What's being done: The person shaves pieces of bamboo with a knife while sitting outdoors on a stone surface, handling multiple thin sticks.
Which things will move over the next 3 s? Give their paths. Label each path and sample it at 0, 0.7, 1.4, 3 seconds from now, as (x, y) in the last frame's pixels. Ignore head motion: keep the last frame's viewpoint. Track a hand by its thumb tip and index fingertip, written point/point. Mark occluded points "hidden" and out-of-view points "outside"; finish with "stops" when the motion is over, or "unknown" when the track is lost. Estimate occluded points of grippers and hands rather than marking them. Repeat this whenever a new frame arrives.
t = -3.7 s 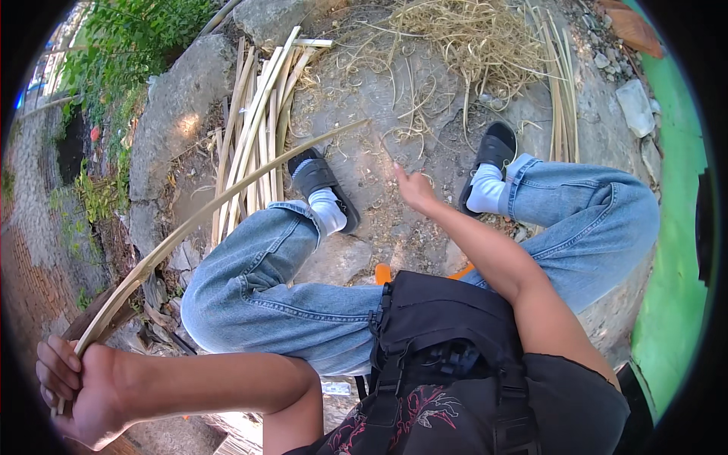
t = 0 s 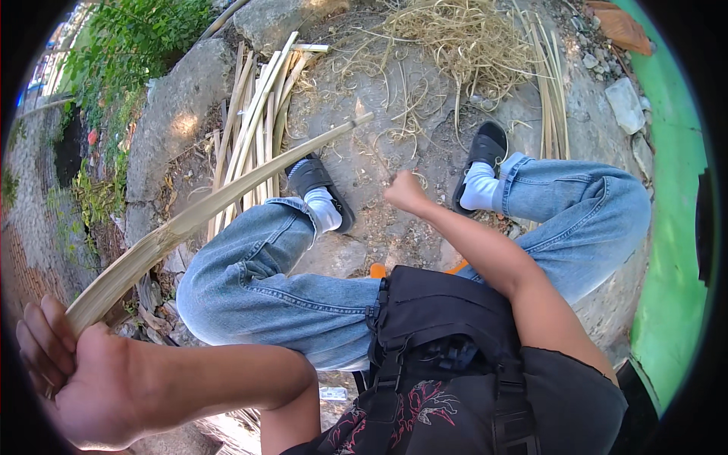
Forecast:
long bamboo strip: (210, 206) (195, 211) (209, 206) (217, 207)
long knife with wooden handle: (381, 162) (278, 167) (314, 154) (354, 150)
right hand: (389, 186)/(393, 186) (342, 226)/(357, 222) (371, 206)/(374, 204) (383, 188)/(388, 189)

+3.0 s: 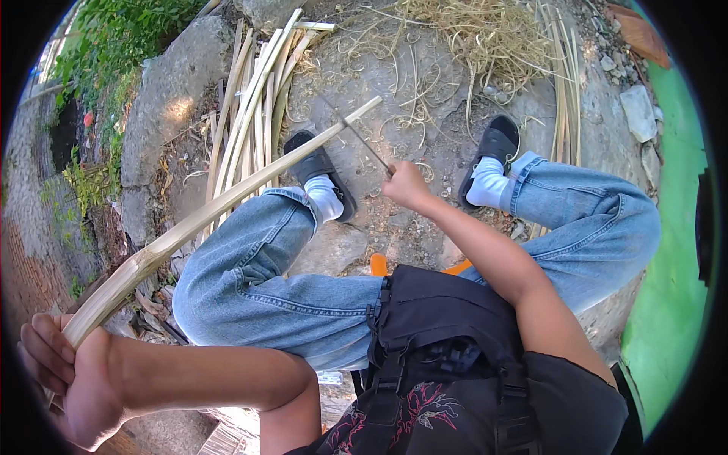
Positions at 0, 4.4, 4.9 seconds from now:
long knife with wooden handle: (359, 138) (326, 128) (361, 128)
right hand: (388, 180)/(393, 181) (363, 188)/(366, 185) (381, 181)/(387, 179)

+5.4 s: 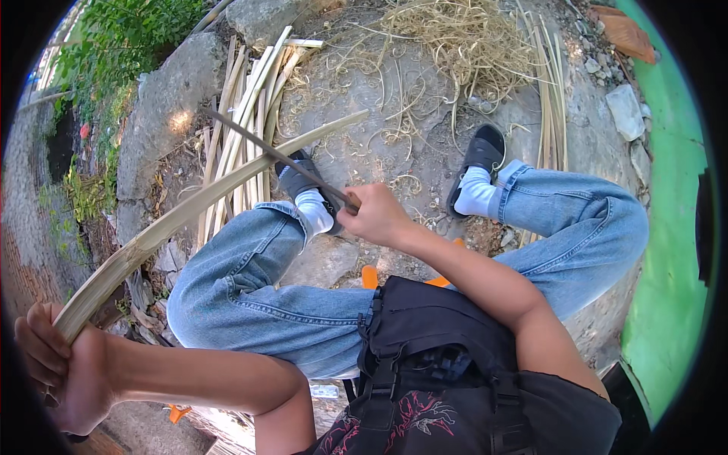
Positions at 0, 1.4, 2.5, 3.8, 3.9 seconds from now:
long bamboo strip: (199, 202) (143, 252) (109, 337) (199, 288) (195, 279)
long knife with wooden handle: (287, 160) (307, 156) (373, 82) (315, 122) (285, 132)
right hand: (354, 206)/(361, 203) (366, 210)/(375, 209) (373, 157)/(400, 179) (360, 172)/(381, 197) (355, 182)/(377, 203)

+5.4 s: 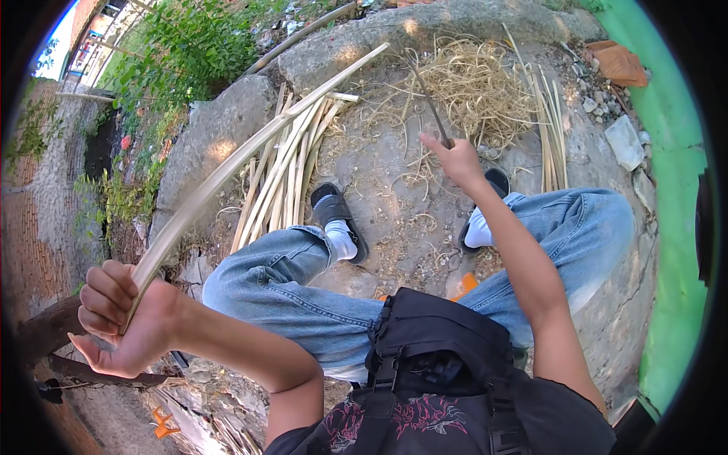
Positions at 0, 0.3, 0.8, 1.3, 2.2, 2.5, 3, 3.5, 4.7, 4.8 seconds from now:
long bamboo strip: (239, 159) (268, 153) (363, 135) (467, 97) (151, 197) (169, 229) (230, 220) (240, 222) (250, 210) (247, 212)
long knife with wooden handle: (432, 107) (447, 58) (556, 81) (608, 61) (422, 64) (385, 104) (358, 181) (386, 192) (391, 185) (408, 192)
left hand: (79, 333)/(114, 331) (92, 348)/(111, 337) (116, 245)/(126, 249) (352, 95)/(330, 67) (124, 242)/(192, 180) (125, 279)/(176, 208) (88, 321)/(150, 264) (89, 320)/(141, 275) (75, 293)/(122, 271) (77, 285)/(126, 265)
right hand: (426, 135)/(446, 163) (436, 119)/(453, 141) (488, 85)/(503, 95) (513, 63)/(532, 86) (425, 116)/(461, 144) (428, 141)/(452, 185) (400, 203)/(425, 233) (394, 215)/(413, 240) (400, 201)/(413, 228) (415, 200)/(428, 227)

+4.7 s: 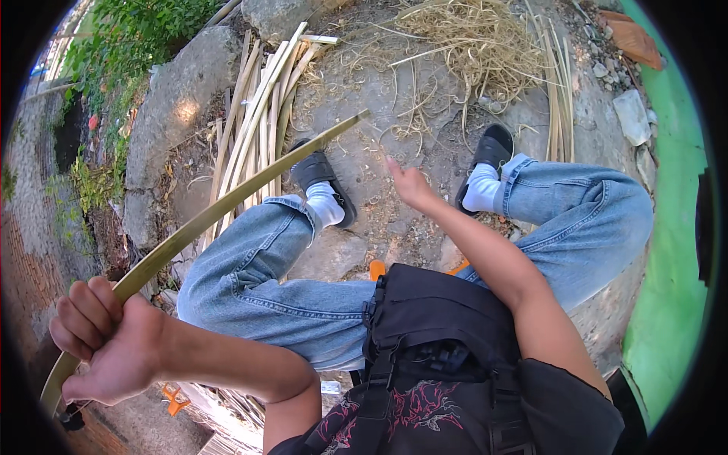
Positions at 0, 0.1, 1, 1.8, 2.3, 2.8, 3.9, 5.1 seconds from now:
long bamboo strip: (205, 220) (200, 225) (201, 205) (207, 191) (187, 206) (206, 224) (246, 226) (251, 210)
long knife with wooden handle: (377, 142) (396, 148) (350, 142) (340, 137) (350, 163) (376, 123) (338, 152) (282, 161)
left hand: (62, 391)/(87, 351) (59, 383)/(87, 346) (61, 395)/(87, 340) (57, 375)/(82, 333) (53, 384)/(76, 328) (65, 361)/(121, 331) (70, 365)/(127, 355) (70, 360)/(125, 360)
right hand: (388, 161)/(403, 189) (404, 158)/(420, 187) (363, 174)/(379, 206) (377, 163)/(393, 192) (372, 175)/(398, 198) (401, 148)/(423, 190) (371, 182)/(395, 215) (360, 183)/(392, 215)

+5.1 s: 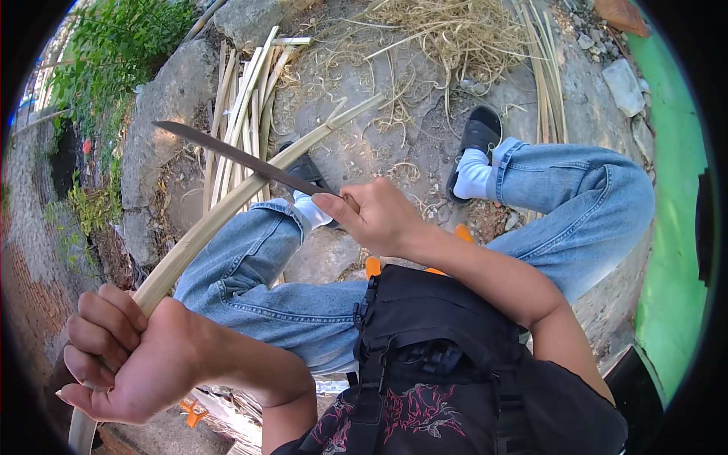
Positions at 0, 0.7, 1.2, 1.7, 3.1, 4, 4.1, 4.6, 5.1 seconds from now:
long bamboo strip: (214, 220) (216, 212) (204, 222) (212, 220) (191, 230) (194, 241) (196, 232) (202, 226) (207, 224)
long knife with wooden handle: (256, 165) (265, 140) (294, 126) (269, 158) (360, 102) (299, 153) (354, 137) (311, 150) (280, 168)
left hand: (66, 372)/(112, 370) (60, 370)/(106, 367) (91, 422)/(92, 354) (85, 433)/(92, 362) (77, 429)/(81, 367) unknown
right hand: (336, 178)/(375, 207) (335, 174)/(368, 202) (343, 164)/(375, 203) (348, 189)/(385, 219) (383, 128)/(395, 166) (352, 180)/(385, 209) (372, 164)/(400, 194) (339, 179)/(369, 206) (343, 184)/(370, 206)

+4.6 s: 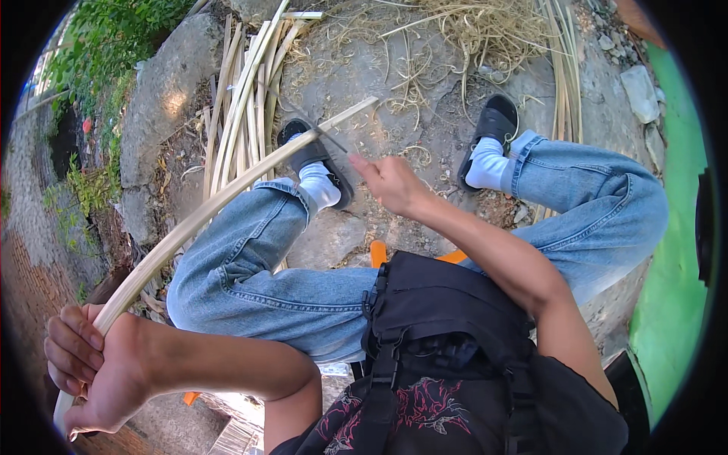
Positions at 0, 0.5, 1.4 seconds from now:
long bamboo strip: (199, 217) (205, 215) (215, 209)
long knife with wooden handle: (321, 132) (286, 150) (358, 124)
right hand: (350, 164)/(380, 194) (355, 170)/(381, 194) (378, 170)/(394, 179)

